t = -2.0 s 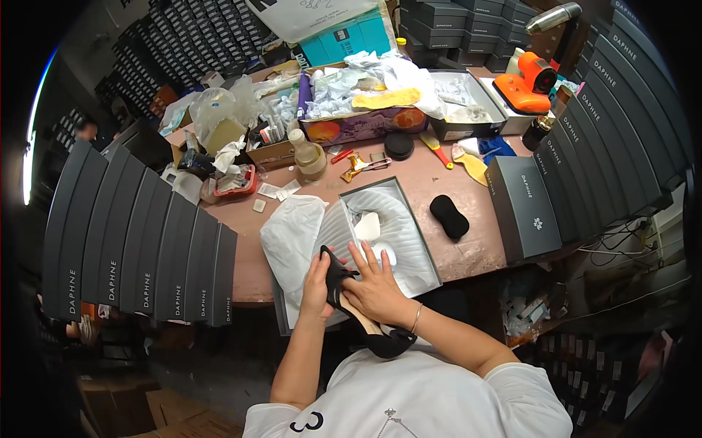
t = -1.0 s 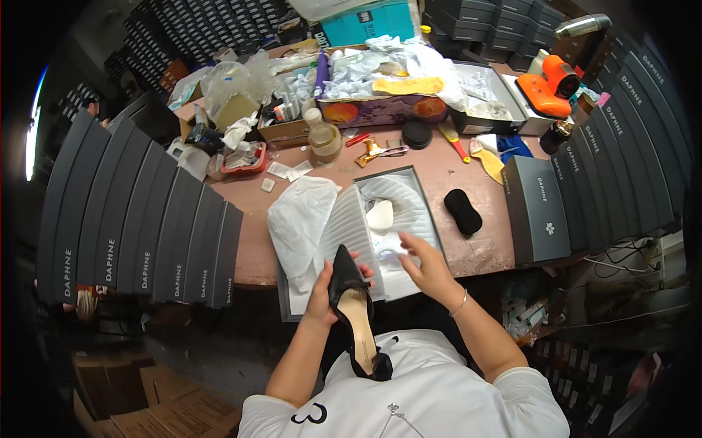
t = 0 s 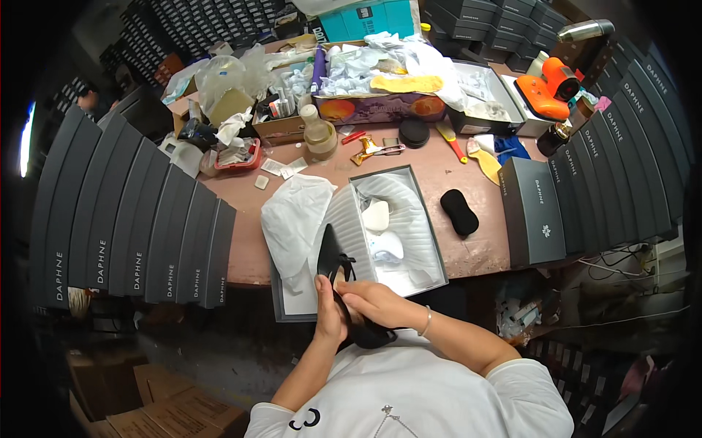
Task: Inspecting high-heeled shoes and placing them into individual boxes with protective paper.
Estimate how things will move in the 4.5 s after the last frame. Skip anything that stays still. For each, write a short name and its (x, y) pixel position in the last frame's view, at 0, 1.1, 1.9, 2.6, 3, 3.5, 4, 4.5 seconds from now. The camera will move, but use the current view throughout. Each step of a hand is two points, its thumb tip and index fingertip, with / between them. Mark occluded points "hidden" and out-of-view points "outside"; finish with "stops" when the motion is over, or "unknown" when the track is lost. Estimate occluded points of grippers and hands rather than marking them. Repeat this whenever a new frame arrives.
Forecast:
black high-heeled shoe: (346, 287) (353, 275) (344, 290) (339, 295) (348, 288) (348, 291) (308, 279) (304, 281)
white toe-shaper insert: (375, 215) (372, 264) (336, 266) (328, 274) (338, 264) (337, 264) hidden hidden
white tissue paper wad: (386, 249) hidden hidden hidden (350, 279) (338, 272) hidden hidden
left hand: (317, 276)/(343, 266) (325, 254)/(356, 245) (339, 272)/(360, 273) (314, 281)/(343, 283) (315, 268)/(353, 265) (335, 274)/(361, 277) (322, 258)/(346, 241) (321, 258)/(358, 242)
right hand: (347, 295)/(347, 293) (387, 262)/(390, 260) (392, 247)/(389, 240) (372, 278)/(363, 243) (356, 293)/(354, 274) (341, 269)/(340, 233) (360, 333)/(346, 295) (342, 329)/(343, 317)

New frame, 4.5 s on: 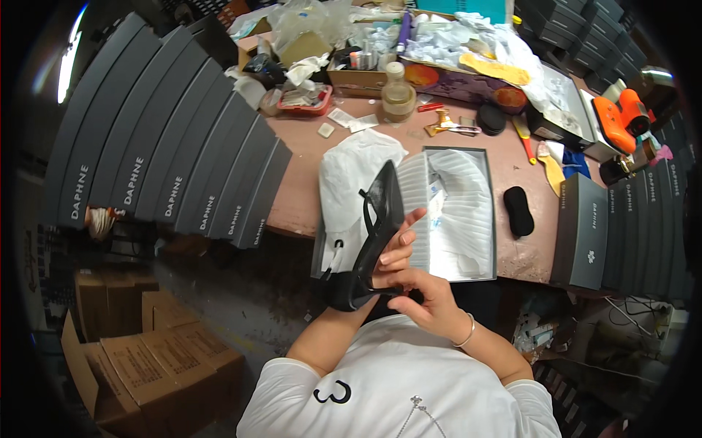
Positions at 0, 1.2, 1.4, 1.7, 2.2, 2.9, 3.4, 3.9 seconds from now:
black high-heeled shoe: (373, 241) (388, 211) (387, 223) (379, 221) (391, 229) (399, 225) (361, 194) (361, 200)
black peanut-shaped sponge: (518, 211) (442, 264) (416, 261) (416, 266) (463, 251) (418, 288) (552, 211) (552, 211)
white ribbed foam sheet: (461, 216) (461, 216) (461, 216) (461, 216) (461, 216) (461, 216) (461, 216) (515, 185)
left hand: (382, 221)/(423, 213) (367, 219)/(375, 191) (377, 229)/(377, 203) (374, 231)/(375, 205) (356, 226)/(386, 208) (372, 246)/(395, 229) (356, 204)/(344, 188) (497, 275)/(501, 244)
right hand: (387, 300)/(391, 288) (442, 275)/(435, 263) (419, 279)/(409, 268) (414, 286)/(412, 280) (459, 261)/(455, 238) (400, 316)/(392, 301) (464, 229)/(472, 200) (538, 221)/(532, 201)

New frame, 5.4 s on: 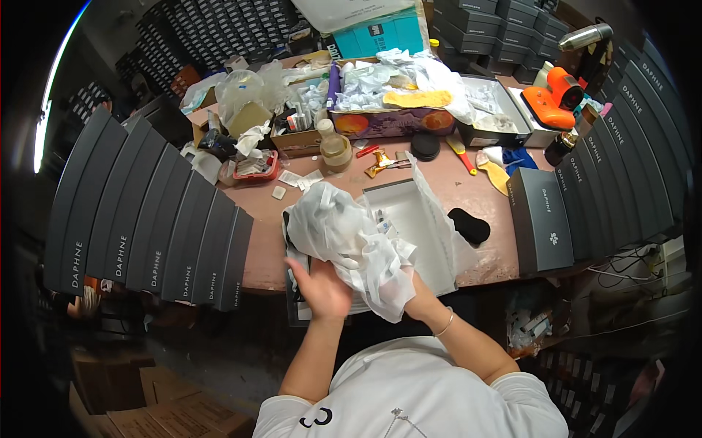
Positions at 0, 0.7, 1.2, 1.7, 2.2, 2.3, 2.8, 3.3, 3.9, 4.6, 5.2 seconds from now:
black high-heeled shoe: hidden (438, 242) (436, 228) (364, 286) (353, 296) (356, 294) (353, 272) (371, 282) (359, 290) (346, 274) (365, 256)
white toe-shaper insert: hidden hidden hidden hidden hidden hidden hidden (374, 270) (368, 264) (362, 257) (405, 225)
white tissue paper wad: hidden hidden (465, 235) (359, 265) hidden hidden hidden hidden hidden hidden hidden
white translucent shoe bag: (349, 246) (366, 218) (405, 217) stops
left hand: (292, 256)/(324, 226) (264, 179)/(287, 167) (354, 206)/(373, 202) (338, 262)/(371, 266) (317, 280)/(336, 263) (321, 279)/(341, 263) (337, 284)/(342, 266) (342, 264)/(371, 265) (326, 275)/(362, 272) (307, 270)/(340, 255) (329, 245)/(365, 242)
right hand: (378, 285)/(374, 256) (430, 258)/(441, 221) (477, 246)/(471, 213) (376, 278)/(367, 256) (360, 302)/(352, 265) (359, 294)/(352, 255) (362, 289)/(353, 249) (395, 286)/(376, 259) (369, 288)/(368, 275) (355, 294)/(351, 267) (406, 241)/(410, 216)

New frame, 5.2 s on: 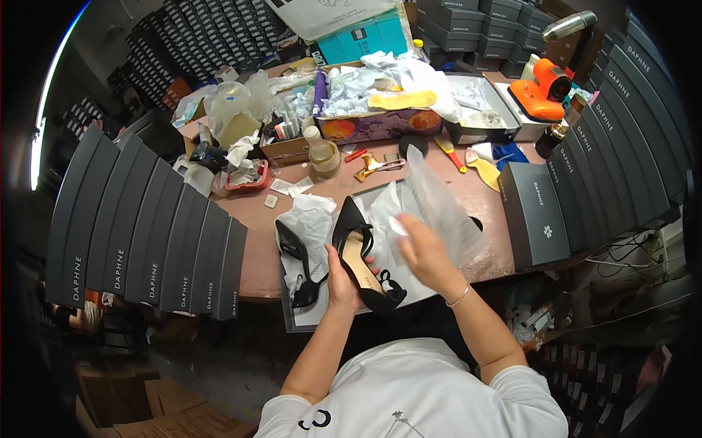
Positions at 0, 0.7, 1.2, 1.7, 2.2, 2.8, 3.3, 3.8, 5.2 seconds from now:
black high-heeled shoe: (360, 257) (351, 286) (342, 288) (335, 291) (357, 307) (356, 314) (368, 308) (362, 307) (355, 302)
white toe-shaper insert: (398, 226) (402, 236) (402, 236) (402, 236) (402, 236) (402, 236) (381, 267) (359, 300) (350, 284)
left hand: (324, 247)/(360, 244) (322, 245)/(324, 233) (316, 257)/(314, 241) (313, 258)/(313, 244) (328, 255)/(321, 244) (322, 259)/(333, 247) (352, 300)/(371, 294) (331, 289)/(364, 285) (339, 297)/(358, 286)
right hand: (400, 241)/(403, 216) (323, 294)/(333, 279) (335, 324)/(334, 306) (345, 321)/(336, 313) (341, 280)/(342, 267) (350, 323)/(342, 315) (409, 247)/(407, 235) (374, 304)/(354, 295) (360, 303)/(356, 297)

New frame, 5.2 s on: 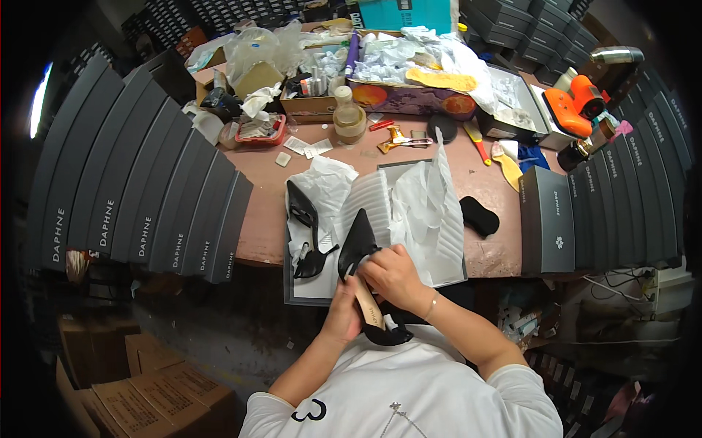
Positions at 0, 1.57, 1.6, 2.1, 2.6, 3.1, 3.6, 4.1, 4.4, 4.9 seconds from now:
black high-heeled shoe: (365, 283) (363, 265) (364, 266) (361, 269) (378, 268) (380, 271) (358, 258) (342, 253) (341, 262) (351, 273)
white toe-shaper insert: (363, 263) (362, 246) (362, 247) (362, 250) (374, 249) (374, 251) hidden hidden hidden hidden
left hand: (350, 276)/(370, 265) (352, 255)/(371, 258) (352, 254)/(371, 257) (352, 257)/(370, 260) (364, 257)/(383, 256) (365, 261)/(384, 261) (347, 257)/(368, 250) (344, 240)/(370, 238) (347, 251)/(379, 239) (371, 276)/(375, 246)
right hand: (369, 283)/(366, 277) (421, 235)/(412, 222) (421, 238)/(411, 225) (420, 251)/(431, 237) (384, 264)/(390, 246) (383, 264)/(391, 242) (370, 253)/(382, 197) (400, 287)/(396, 268) (378, 307)/(371, 294) (378, 313)/(374, 299)

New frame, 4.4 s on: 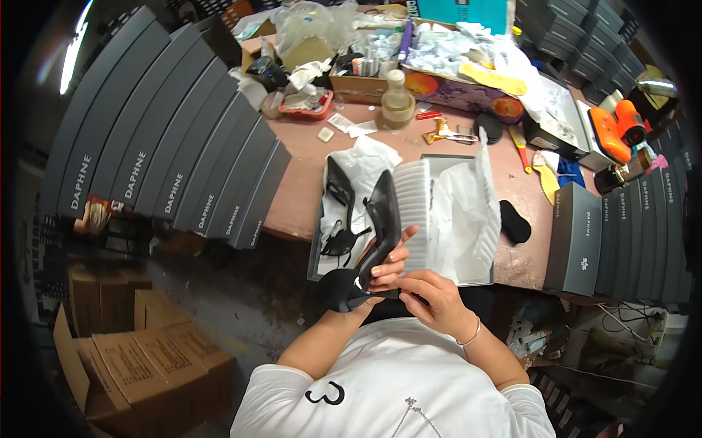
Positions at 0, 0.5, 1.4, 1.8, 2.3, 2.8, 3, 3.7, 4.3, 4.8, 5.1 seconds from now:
black high-heeled shoe: (373, 246) (381, 259) (414, 215) (411, 214) (394, 251) (388, 244) (381, 252) (365, 259) (375, 247) (379, 244) (394, 278)
black peanut-shaped sponge: (513, 222) (513, 222) (500, 202) (491, 125) (409, 235) (419, 265) (455, 217) (393, 237) (387, 298) (525, 213) (537, 214)
left hand: (380, 237)/(415, 229) (401, 265)/(408, 236) (419, 206)/(422, 208) (417, 203)/(418, 196) (398, 248)/(403, 230) (386, 280)/(385, 253) (376, 282)/(372, 255) (375, 284)/(379, 256) (343, 235)/(383, 241) (327, 214)/(379, 222) (382, 298)/(373, 285)
right hand: (403, 297)/(399, 283) (403, 303)/(402, 289) (502, 212)/(509, 195) (493, 133)/(496, 116) (430, 260)/(421, 235) (434, 276)/(414, 263) (458, 238)/(444, 221) (410, 264)/(386, 246) (398, 302)/(375, 286) (527, 199)/(540, 185) (416, 255)/(387, 246)

